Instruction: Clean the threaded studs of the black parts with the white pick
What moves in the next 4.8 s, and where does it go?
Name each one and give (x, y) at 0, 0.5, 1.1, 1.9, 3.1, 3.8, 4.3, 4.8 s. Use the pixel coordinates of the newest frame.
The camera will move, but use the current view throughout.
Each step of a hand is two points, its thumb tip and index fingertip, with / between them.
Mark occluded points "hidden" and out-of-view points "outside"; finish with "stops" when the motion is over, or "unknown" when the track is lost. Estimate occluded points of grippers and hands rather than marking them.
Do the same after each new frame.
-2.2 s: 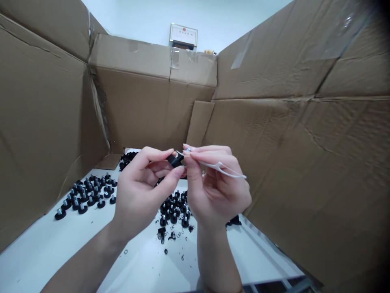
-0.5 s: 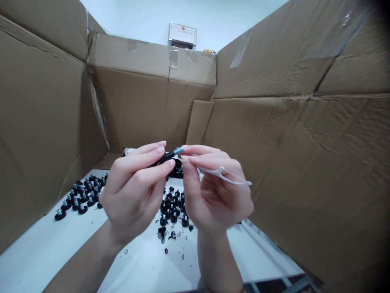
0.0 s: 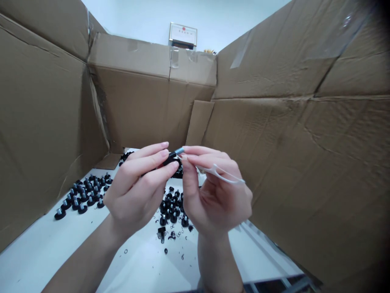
white plastic floss pick: (214, 170) (210, 169) (212, 170) (222, 172) (225, 175) (216, 176) (218, 171) (242, 159)
left hand: (168, 164)/(180, 169) (168, 161)/(181, 159) (168, 163)/(165, 146) (170, 166)/(170, 154) (171, 167)/(170, 151) (169, 165)/(168, 150) (173, 168)/(179, 158) (171, 165)/(178, 151)
right hand: (186, 165)/(184, 164) (185, 161)/(183, 162) (186, 162)/(185, 162) (189, 161)/(193, 164) (192, 164)/(195, 165) (186, 167)/(189, 167) (189, 163)/(192, 164) (225, 159)/(213, 139)

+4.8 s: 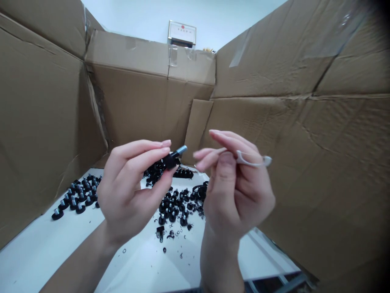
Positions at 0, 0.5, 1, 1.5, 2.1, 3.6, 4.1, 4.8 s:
black knob with threaded stud: (173, 158) (170, 154) (170, 155) (173, 158) (172, 156) (147, 169) (154, 168) (162, 154)
white plastic floss pick: (240, 158) (202, 160) (198, 162) (201, 162) (204, 159) (194, 170) (195, 170) (181, 152)
left hand: (169, 164)/(176, 150) (167, 158)/(175, 165) (166, 161)/(171, 169) (170, 164)/(173, 169) (175, 166)/(165, 157) (162, 168)/(164, 160) (168, 169)/(169, 163) (167, 155)/(166, 152)
right hand: (224, 158)/(211, 137) (177, 153)/(173, 157) (176, 156)/(171, 163) (176, 157)/(177, 169) (181, 152)/(180, 162) (183, 179)/(185, 177) (182, 186)/(184, 185) (167, 155)/(169, 157)

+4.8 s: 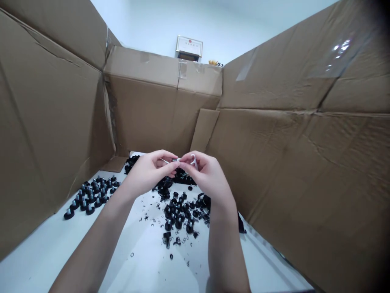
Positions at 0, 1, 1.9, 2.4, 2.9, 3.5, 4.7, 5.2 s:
black knob with threaded stud: (175, 161) (182, 164) (182, 163) (179, 164) (174, 156) (178, 160) (176, 156) (182, 161)
white plastic floss pick: (193, 160) (205, 161) (203, 163) (199, 167) (205, 159) (198, 162) (227, 166) (211, 161)
left hand: (181, 163)/(178, 159) (182, 169)/(180, 158) (184, 158)/(178, 166) (184, 164)/(180, 163) (176, 157)/(173, 151) (178, 151)/(174, 163) (174, 148)/(177, 155) (178, 153)/(185, 160)
right hand: (180, 163)/(181, 165) (193, 156)/(188, 158) (191, 159)/(190, 167) (184, 170)/(185, 170) (190, 156)/(194, 164) (186, 160)/(182, 155) (211, 155)/(200, 165) (195, 161)/(195, 158)

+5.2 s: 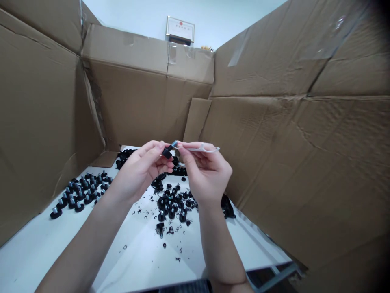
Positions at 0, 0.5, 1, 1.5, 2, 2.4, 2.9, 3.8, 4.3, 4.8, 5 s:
black knob with threaded stud: (169, 151) (170, 151) (172, 149) (169, 155) (171, 161) (166, 156) (166, 149) (171, 155) (141, 141) (140, 133) (157, 143)
white plastic floss pick: (199, 149) (198, 150) (199, 151) (193, 165) (196, 152) (214, 146) (194, 147) (221, 156) (250, 157) (210, 150) (203, 150)
left hand: (164, 142)/(172, 149) (168, 143)/(171, 151) (170, 147)/(171, 151) (166, 147)/(162, 154) (168, 167)/(169, 160) (164, 164)/(162, 155) (167, 157)/(166, 143) (169, 160)/(169, 152) (140, 150)/(136, 139) (141, 138)/(135, 129) (158, 152)/(154, 139)
right hand: (182, 150)/(182, 146) (181, 152)/(180, 148) (181, 149)/(180, 147) (175, 158)/(170, 149) (180, 148)/(180, 159) (202, 137)/(198, 146) (176, 149)/(172, 136) (202, 138)/(199, 145) (240, 134)/(234, 138) (195, 144)/(195, 141) (180, 148)/(185, 132)

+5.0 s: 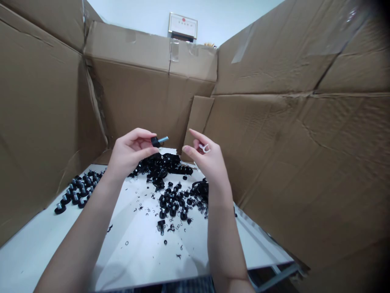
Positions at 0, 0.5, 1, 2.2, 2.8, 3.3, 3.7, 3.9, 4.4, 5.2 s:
black knob with threaded stud: hidden hidden (165, 141) (172, 150) (172, 145) (175, 145) (141, 131) (142, 133) (149, 143) (121, 179)
white plastic floss pick: (204, 148) (190, 157) (194, 160) (196, 160) (196, 165) (197, 160) (229, 151) (226, 150) (222, 149) (231, 149)
left hand: (159, 150)/(155, 138) (163, 154)/(162, 146) (161, 146)/(158, 137) (164, 148)/(170, 143) (168, 146)/(169, 140) (172, 152)/(170, 141) (140, 132)/(140, 126) (143, 135)/(149, 129) (150, 140)/(153, 138) (124, 179)/(122, 176)
right hand: (181, 146)/(186, 130) (166, 145)/(166, 153) (171, 148)/(173, 157) (168, 153)/(169, 151) (176, 146)/(172, 150) (176, 143)/(173, 146) (210, 137)/(207, 140) (219, 149)/(216, 150) (210, 142)/(208, 149) (216, 140)/(211, 146)

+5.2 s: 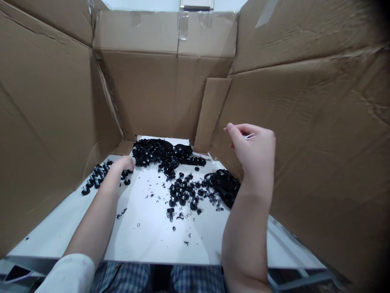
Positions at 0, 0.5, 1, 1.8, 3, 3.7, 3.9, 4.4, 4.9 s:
white plastic floss pick: (249, 136) (246, 138) (241, 138) (217, 142) (199, 143) (204, 145) (213, 142) (204, 146) (224, 139)
black knob with threaded stud: hidden hidden hidden (172, 178) (175, 132) (175, 134) (172, 132) (178, 136) (171, 135)
left hand: (138, 169)/(136, 166) (144, 166)/(144, 162) unknown
right hand: (230, 126)/(224, 133) (226, 127)/(220, 132) (221, 128)/(217, 135) (196, 137)/(196, 144) (175, 134)/(179, 135) (186, 131)/(183, 138) (191, 127)/(190, 135) (178, 132)/(178, 135) (202, 124)/(202, 138)

